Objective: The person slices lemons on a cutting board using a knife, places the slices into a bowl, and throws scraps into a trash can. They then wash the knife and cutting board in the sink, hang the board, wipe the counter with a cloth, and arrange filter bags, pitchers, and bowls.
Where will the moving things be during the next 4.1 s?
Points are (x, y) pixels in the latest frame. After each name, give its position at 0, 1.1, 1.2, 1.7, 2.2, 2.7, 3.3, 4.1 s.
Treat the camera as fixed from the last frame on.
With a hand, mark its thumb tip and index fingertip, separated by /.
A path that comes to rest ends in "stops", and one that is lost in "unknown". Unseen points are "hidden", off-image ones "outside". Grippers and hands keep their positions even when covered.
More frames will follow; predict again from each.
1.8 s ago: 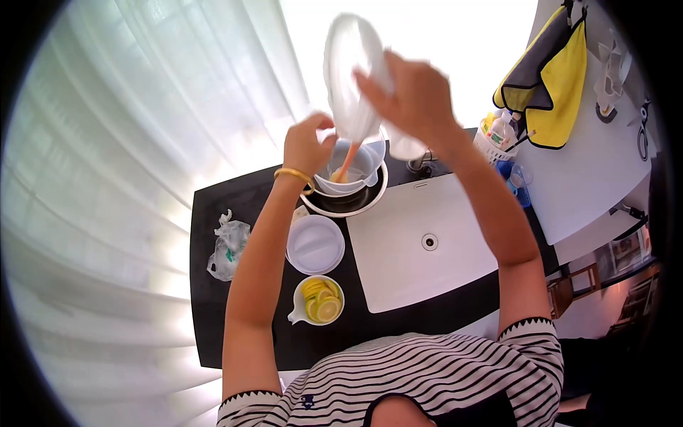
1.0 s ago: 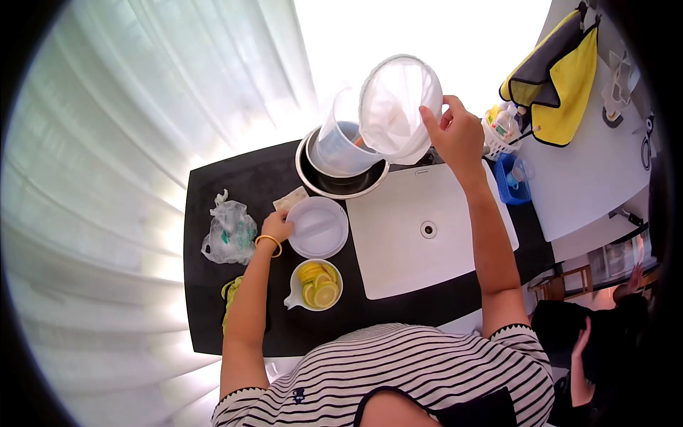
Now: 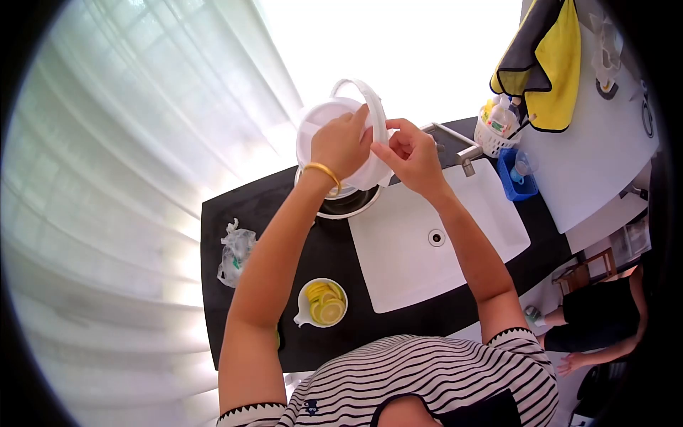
white mesh filter bag with ring frame: (368, 128) (330, 198) stops
round white plastic lid: (333, 139) (347, 142) (347, 142) (347, 142) (347, 142) (347, 142) (347, 142) hidden
clear plastic pitcher: (341, 188) (330, 180) (330, 178) (327, 170) (351, 161) (334, 155) (324, 160) (288, 148)
small stainless steel bowl: (347, 205) (347, 205) (347, 205) (347, 205) (347, 205) (347, 205) (334, 202) (338, 190)
left hand: (372, 131)/(364, 113) (326, 160)/(316, 139) (323, 157)/(314, 138) (326, 142)/(315, 122) (320, 157)/(318, 151) (312, 140)/(306, 132) (300, 138)/(305, 142) (244, 126)/(245, 134)
right hand: (373, 147)/(382, 131) (379, 212)/(383, 208) (375, 212)/(383, 206) (371, 195)/(388, 189) (362, 199)/(367, 194) (370, 178)/(375, 161) (359, 177)/(363, 160) (344, 130)/(338, 118)

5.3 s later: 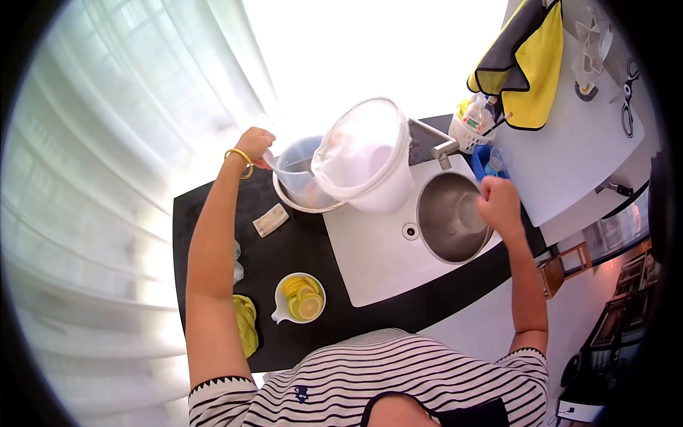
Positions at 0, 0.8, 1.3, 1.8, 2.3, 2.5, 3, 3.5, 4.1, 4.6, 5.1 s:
clear plastic pitcher: (304, 165) (237, 174) (242, 176) (272, 163) (300, 158) (300, 156) (288, 181) stops
small stainless steel bowl: (455, 217) (309, 163) (316, 159) (330, 142) (358, 107) (350, 42) (294, 128) (293, 119) stops
large stainless steel bowl: (309, 187) (309, 187) (309, 187) (309, 187) (309, 187) (309, 187) (309, 187) (309, 187) (309, 187) (271, 196) (256, 198)
beige rectangular sponge: (271, 220) (271, 220) (271, 220) (271, 220) (271, 220) (271, 220) (271, 220) (271, 220) (273, 225) (279, 254) (279, 254)
crumpled clear plastic bag with green print: (237, 263) (237, 263) (237, 263) (237, 263) (237, 263) (237, 263) (237, 263) (237, 263) (237, 263) (219, 263) (233, 268)
left hand: (269, 141)/(273, 139) (250, 142)/(255, 142) (247, 144)/(250, 144) (250, 142)/(253, 142) (257, 137)/(257, 140) (256, 136)/(258, 138) (223, 122)/(227, 116) (205, 139)/(215, 135) (271, 244)/(261, 227) (238, 268)/(227, 249) (203, 224)/(202, 221)
right hand: (483, 195)/(489, 197) (301, 123)/(307, 123) (315, 142)/(306, 119) (304, 132)/(316, 120) (352, 73)/(359, 76) (363, 18)/(368, 25) (292, 96)/(301, 103) (340, 122)/(335, 132) (308, 141)/(297, 140) (273, 147)/(267, 144) (249, 151)/(247, 145)

